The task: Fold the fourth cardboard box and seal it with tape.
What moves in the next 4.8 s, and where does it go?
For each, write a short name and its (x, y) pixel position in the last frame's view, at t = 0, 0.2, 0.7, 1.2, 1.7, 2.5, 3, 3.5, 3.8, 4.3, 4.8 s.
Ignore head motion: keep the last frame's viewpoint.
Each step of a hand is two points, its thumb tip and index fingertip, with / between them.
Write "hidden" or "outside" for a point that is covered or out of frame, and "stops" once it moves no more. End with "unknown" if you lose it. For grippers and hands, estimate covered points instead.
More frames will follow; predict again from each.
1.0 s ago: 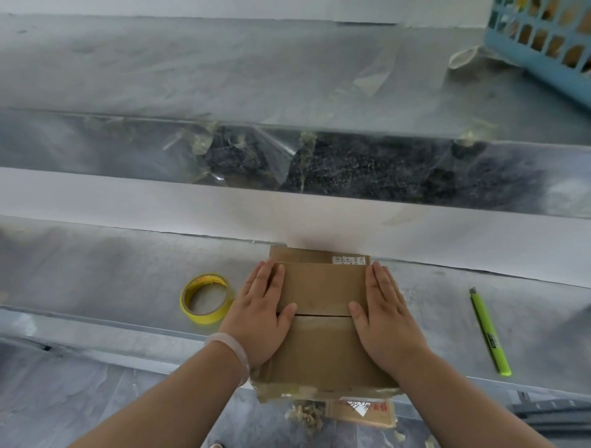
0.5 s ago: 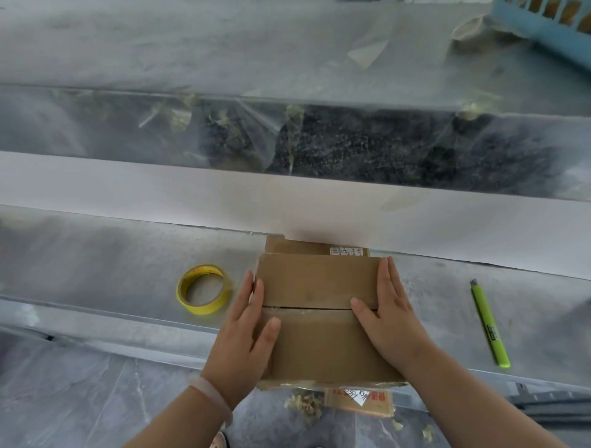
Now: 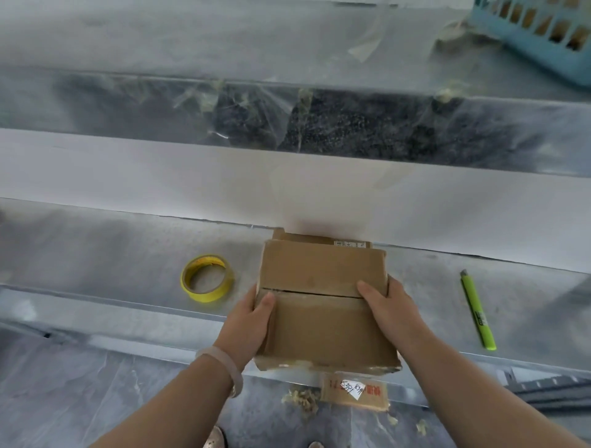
brown cardboard box: (323, 303) (332, 314) (338, 332) (331, 326) (338, 366) (348, 302) (343, 309) (340, 306) (226, 310) outside outside
left hand: (272, 290)/(278, 278) (277, 293)/(282, 279) (275, 336)/(277, 309) (267, 338)/(271, 308) (256, 339)/(259, 307) (243, 314)/(263, 292) (305, 363)/(271, 275) (234, 297)/(246, 292) (100, 295)/(123, 290) outside outside
right hand: (358, 279)/(377, 271) (373, 291)/(381, 279) (378, 301)/(393, 282) (362, 232)/(356, 238) (424, 289)/(398, 318) (419, 347)/(417, 305) (361, 355)/(384, 282) (430, 317)/(421, 318) (357, 328)/(358, 320) (17, 302)/(13, 306) outside/(4, 236)

